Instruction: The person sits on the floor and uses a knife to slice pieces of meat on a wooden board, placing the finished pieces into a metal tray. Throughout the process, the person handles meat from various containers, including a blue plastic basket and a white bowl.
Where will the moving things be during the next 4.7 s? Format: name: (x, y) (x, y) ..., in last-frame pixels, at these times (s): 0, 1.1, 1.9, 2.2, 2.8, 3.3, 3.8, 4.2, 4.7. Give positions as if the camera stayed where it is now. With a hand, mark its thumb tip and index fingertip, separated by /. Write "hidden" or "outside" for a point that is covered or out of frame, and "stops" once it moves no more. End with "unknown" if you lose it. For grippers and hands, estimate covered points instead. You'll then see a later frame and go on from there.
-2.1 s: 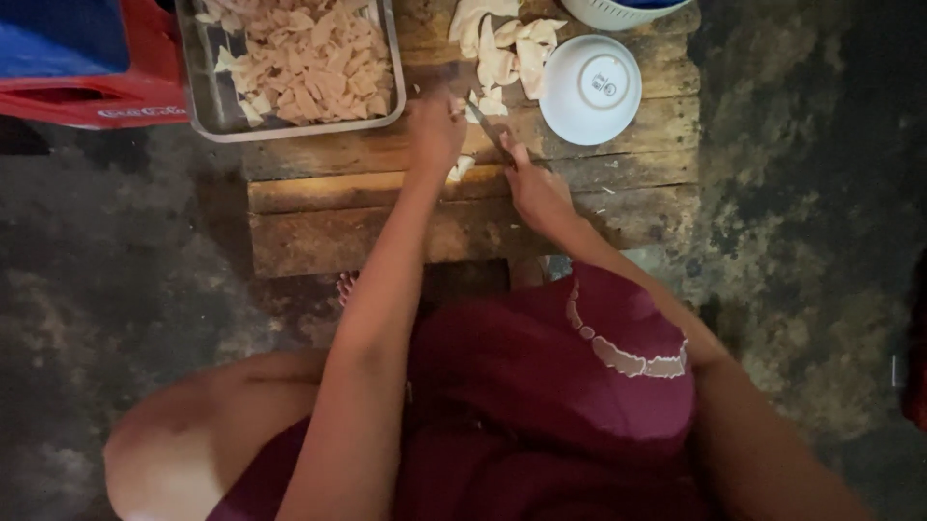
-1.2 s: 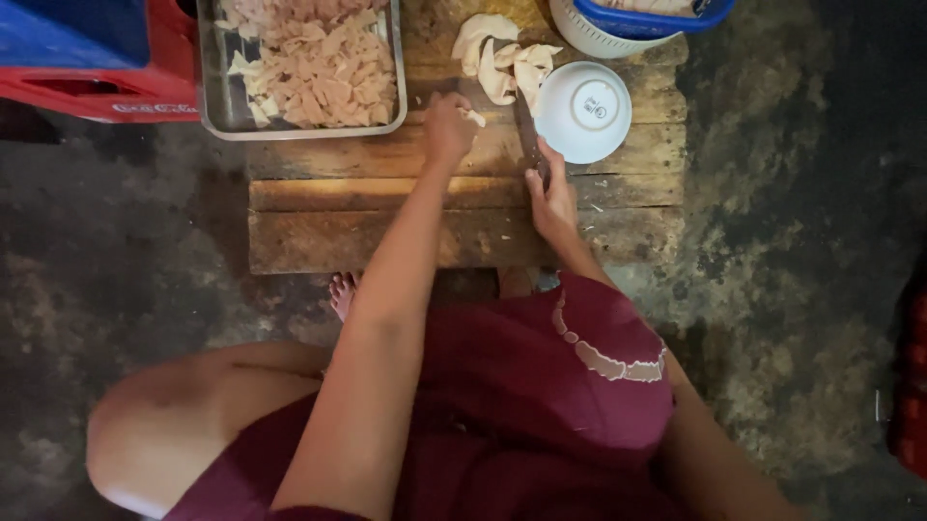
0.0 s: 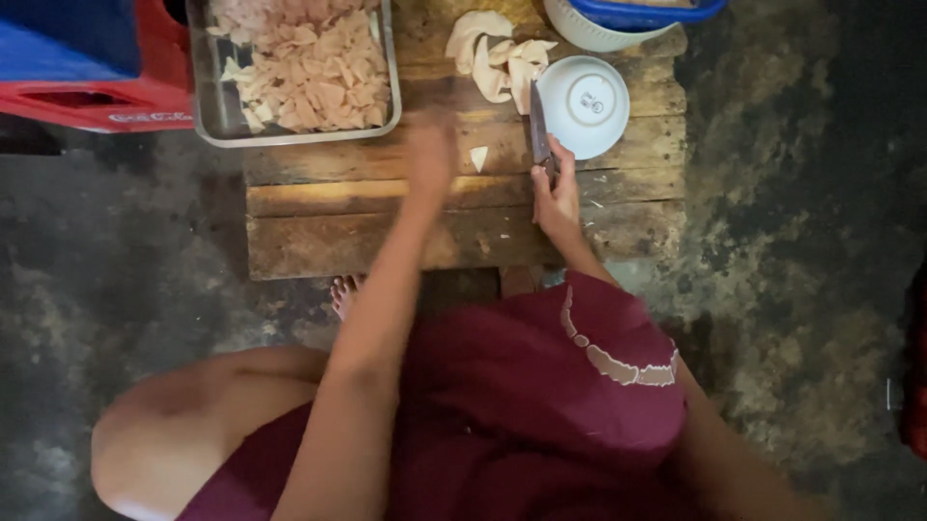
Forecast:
kitchen knife: (540, 133) (541, 133) (543, 133) (543, 134) (495, 144) (483, 125) (499, 162) (506, 107) (482, 130)
long pale meat strip: (475, 30) (475, 30) (475, 90) (460, 117) (469, 120) (469, 106) (456, 114) (460, 111) (463, 108)
left hand: (442, 130)/(447, 119) (446, 54)/(454, 27) (474, 77)/(462, 100) (447, 128)/(437, 126) (459, 121)/(440, 107) (472, 119)/(455, 106) (433, 102)/(426, 98) (459, 109)/(457, 106) (447, 114)/(446, 105)
right hand: (536, 170)/(552, 137) (536, 170)/(551, 137) (536, 171)/(555, 137) (538, 170)/(553, 135) (511, 177)/(510, 142) (502, 156)/(492, 127) (503, 191)/(502, 155) (514, 138)/(519, 106) (504, 169)/(502, 145)

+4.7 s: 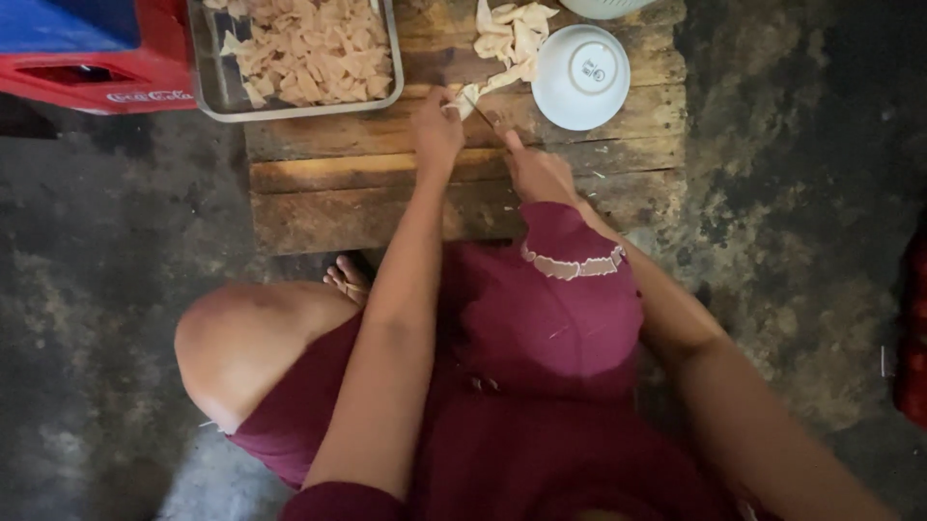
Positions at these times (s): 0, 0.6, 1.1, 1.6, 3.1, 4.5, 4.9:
kitchen knife: (487, 119) (485, 112) (484, 122) (483, 121) (461, 130) (488, 167) (519, 133)
long pale meat strip: (466, 100) (466, 110) (462, 104) (462, 112) (458, 115) (495, 90) (480, 102)
left hand: (451, 106)/(449, 97) (463, 111)/(460, 103) (455, 115)/(459, 110) (462, 118)/(456, 100) (447, 134)/(450, 134) (503, 105)/(511, 84) (463, 93)/(461, 75)
right hand: (508, 156)/(506, 133) (502, 144)/(501, 118) (509, 155)/(494, 132) (500, 161)/(495, 127) (495, 165)/(479, 138) (512, 196)/(508, 169) (538, 175)/(534, 140)

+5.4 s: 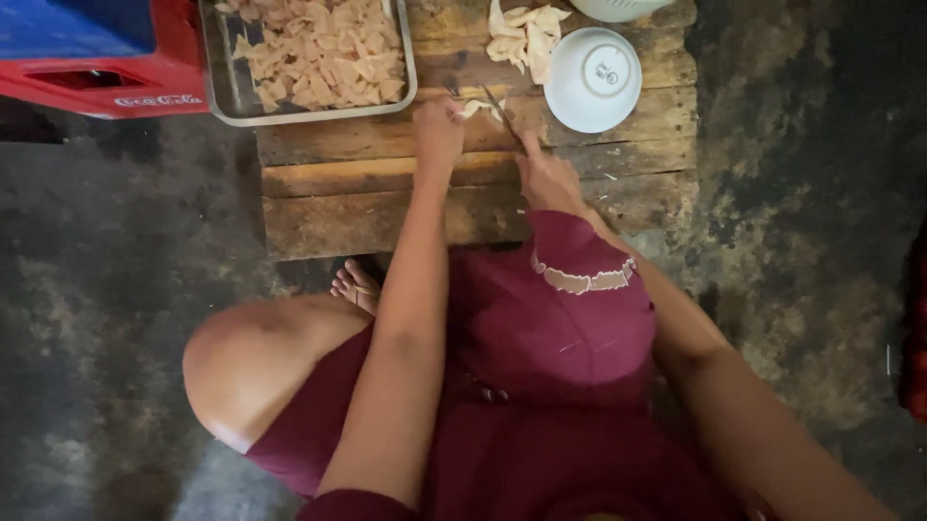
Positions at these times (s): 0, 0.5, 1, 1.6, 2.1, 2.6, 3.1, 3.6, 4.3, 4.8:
kitchen knife: (504, 119) (498, 121) (495, 119) (473, 120) (468, 134) (495, 127) (521, 123) (522, 121) (515, 126) (495, 102)
long pale meat strip: (474, 109) (481, 132) (467, 111) (466, 117) (461, 120) (453, 127) (474, 122) (373, 28) hidden hidden
pale meat slice: (505, 42) (505, 42) (505, 42) (505, 42) (505, 42) (505, 42) (505, 42) (505, 42) (505, 42) (474, 71)
left hand: (458, 116)/(460, 111) (481, 136)/(481, 133) (459, 115)/(459, 111) (456, 125)/(460, 115) (457, 128)/(453, 120) (461, 149)/(424, 111) (475, 134)/(472, 100) (375, 45)/(368, 11) (451, 112)/(451, 109) (459, 102)/(457, 75)
right hand: (517, 159)/(525, 136) (513, 163)/(513, 137) (508, 158)/(509, 126) (500, 159)/(488, 124) (492, 170)/(485, 143) (506, 166)/(502, 135) (527, 157)/(538, 124) (527, 158)/(534, 125) (525, 160)/(530, 126) (512, 141)/(507, 112)

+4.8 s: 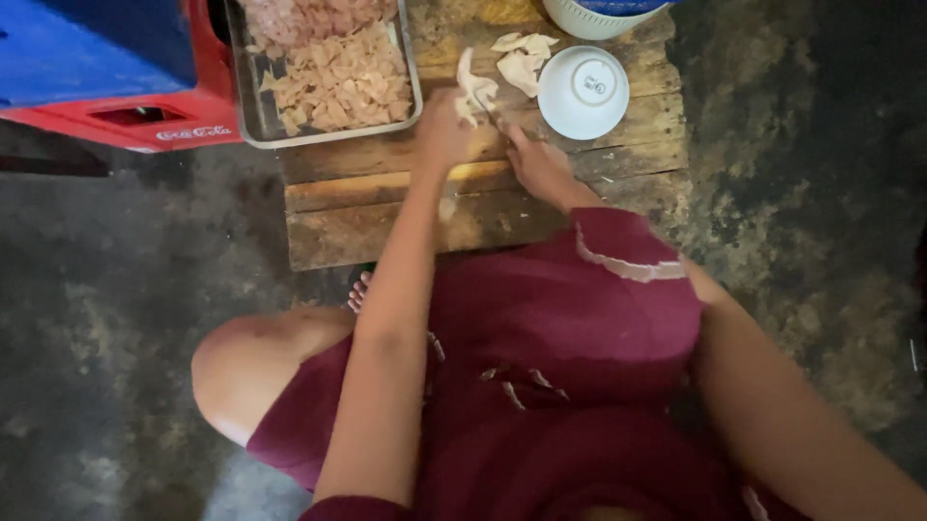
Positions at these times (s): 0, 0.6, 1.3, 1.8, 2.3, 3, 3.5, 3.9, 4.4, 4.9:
kitchen knife: (495, 117) (505, 118) (538, 115) (502, 139) (481, 134) (493, 142) (468, 142) (471, 136) (466, 152) (464, 163)
pale meat slice: (474, 90) (483, 86) (494, 109) (475, 140) (468, 139) (452, 150) (447, 141) (457, 169) stops
left hand: (462, 119)/(459, 94) (455, 133)/(453, 116) (473, 116)/(476, 107) (461, 137)/(449, 127) (462, 149)/(457, 133) (441, 152)/(437, 136) (458, 143)/(448, 131) (463, 152)/(461, 143) (444, 157)/(436, 150) (443, 157)/(438, 151)
right hand: (513, 152)/(507, 126) (528, 156)/(523, 123) (550, 154)/(551, 121) (516, 172)/(509, 138) (510, 177)/(491, 142) (517, 176)/(511, 146) (491, 168)/(481, 142) (496, 165)/(488, 138) (494, 182)/(489, 163) (493, 185)/(481, 166)

